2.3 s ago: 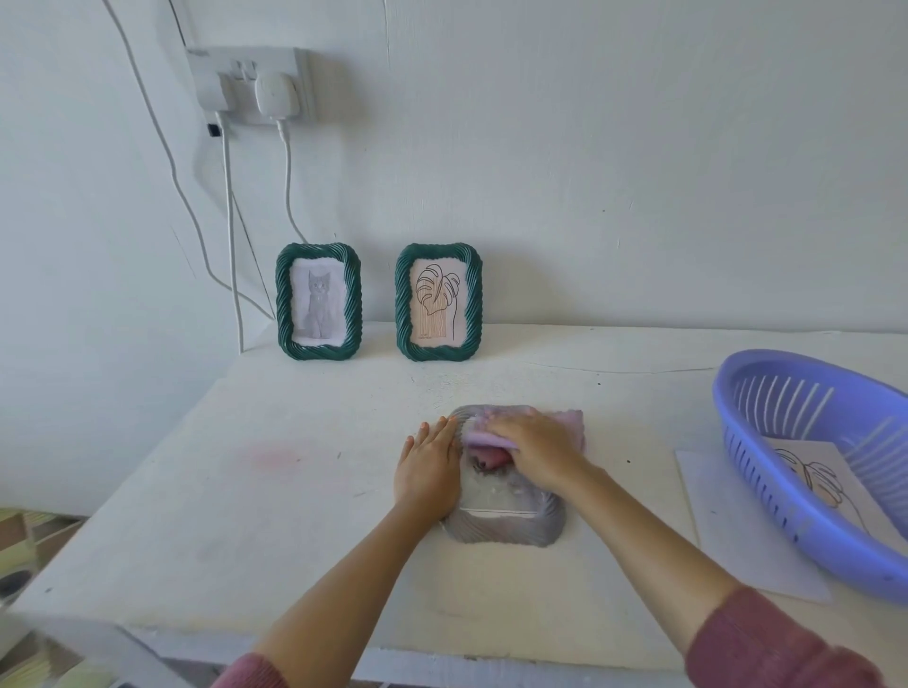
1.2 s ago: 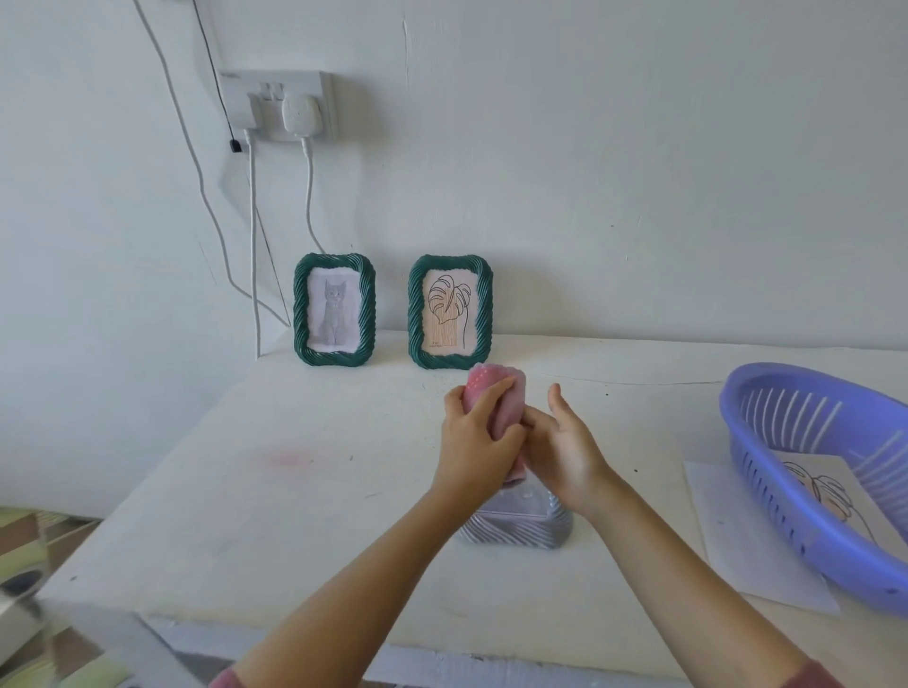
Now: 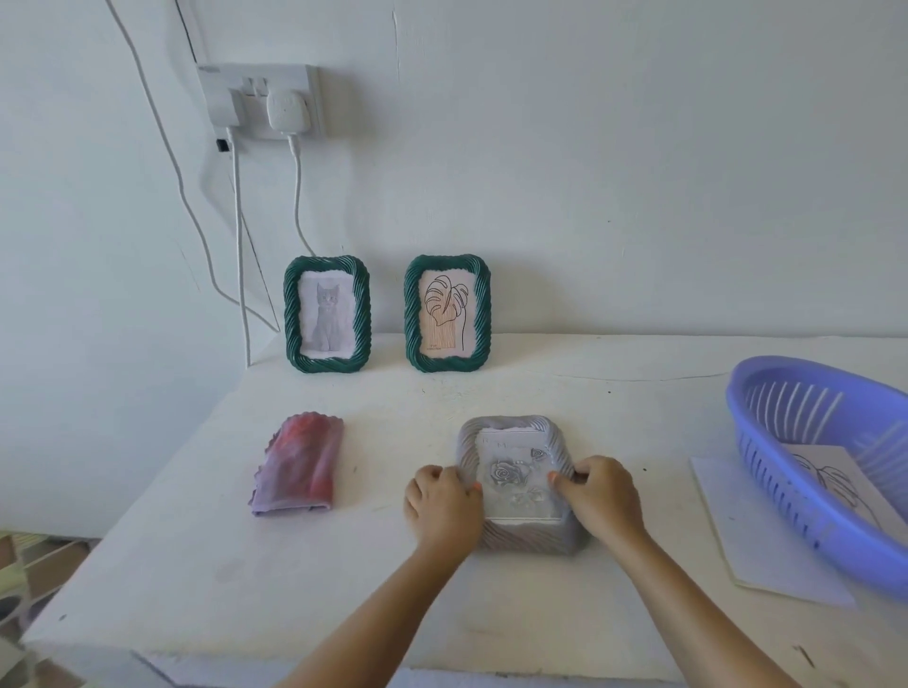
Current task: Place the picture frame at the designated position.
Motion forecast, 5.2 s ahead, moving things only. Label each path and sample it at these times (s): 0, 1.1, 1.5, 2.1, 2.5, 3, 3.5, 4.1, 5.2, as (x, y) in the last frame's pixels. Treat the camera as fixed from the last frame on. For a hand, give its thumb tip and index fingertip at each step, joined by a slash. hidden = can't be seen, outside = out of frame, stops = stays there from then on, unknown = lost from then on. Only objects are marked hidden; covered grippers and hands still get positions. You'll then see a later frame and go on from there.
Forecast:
gray rope-edged picture frame: (516, 481) (581, 303) (582, 307) (583, 311) stops
left hand: (471, 480)/(456, 470) (544, 334)/(544, 312) (549, 337)/(550, 313) (546, 346)/(542, 329) (538, 352)/(527, 337) (530, 352)/(506, 336) (543, 355)/(537, 337) (543, 356)/(536, 339) (537, 372)/(519, 345)
right hand: (555, 474)/(578, 494) (605, 318)/(599, 306) (604, 322)/(600, 323) (614, 351)/(624, 335) (615, 351)/(625, 337) (615, 351)/(625, 336) (615, 350)/(625, 336) (614, 349)/(626, 336) (613, 378)/(634, 354)

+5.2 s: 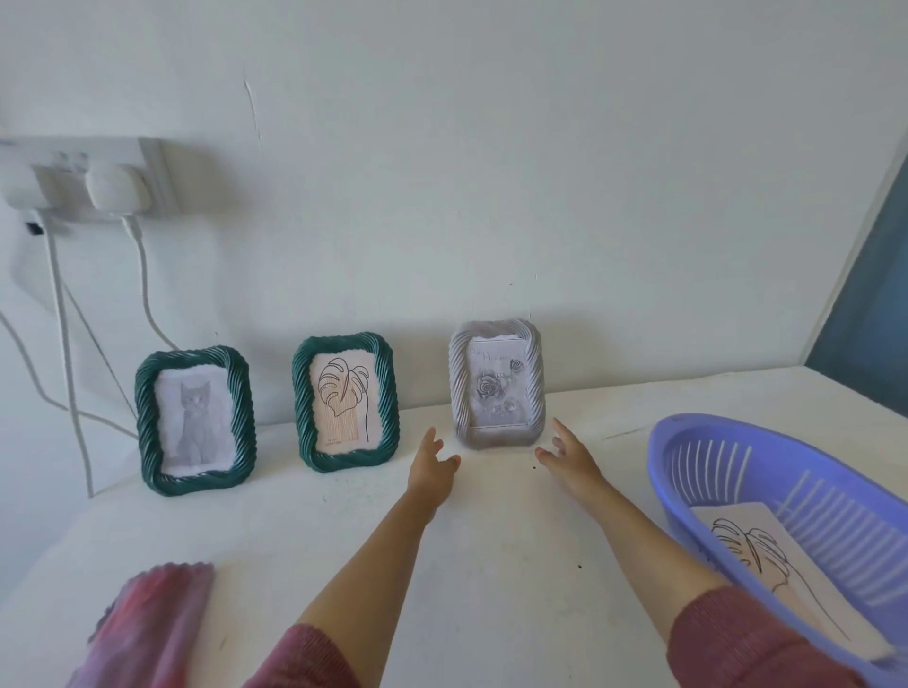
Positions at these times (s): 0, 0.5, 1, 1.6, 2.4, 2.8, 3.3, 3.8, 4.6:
paper with cat picture: hidden hidden hidden hidden hidden hidden (674, 644) (719, 632) (733, 636)
purple plastic basket: (787, 536) (787, 536) (787, 536) (787, 536) (787, 536) (787, 536) (787, 536) (742, 512) (760, 529)
left hand: (454, 456)/(433, 425) (457, 448)/(438, 418) (454, 456)/(451, 425) (454, 457)/(458, 423) (451, 457)/(456, 422) (447, 468)/(445, 437) (532, 565)/(532, 580) (711, 640)/(651, 609) (697, 627)/(710, 629)
right hand: (536, 451)/(553, 420) (528, 447)/(535, 419) (527, 449)/(536, 417) (526, 447)/(537, 415) (521, 449)/(535, 416) (524, 461)/(537, 430) (602, 491)/(581, 455) (730, 614)/(716, 529) (748, 606)/(721, 522)

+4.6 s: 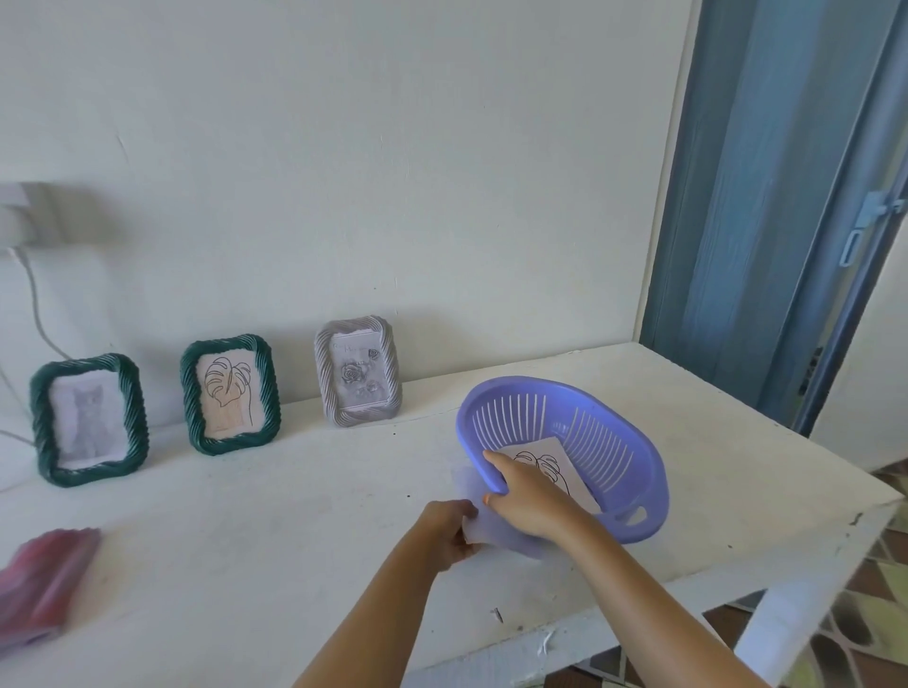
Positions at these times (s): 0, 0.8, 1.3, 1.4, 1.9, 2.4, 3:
paper with cat picture: (497, 522) (425, 453) (499, 404) (506, 418) (547, 424) (543, 478) (541, 480)
left hand: (475, 521)/(481, 519) (410, 442)/(413, 447) (511, 421)/(499, 418) (477, 410)/(455, 390) (469, 435)/(456, 409) (470, 459)/(472, 433) (472, 450)/(467, 429)
right hand: (483, 489)/(483, 441) (464, 435)/(487, 423) (510, 425)/(491, 406) (514, 415)/(497, 399) (555, 429)/(554, 407) (551, 473)/(567, 455) (538, 443)/(545, 441)

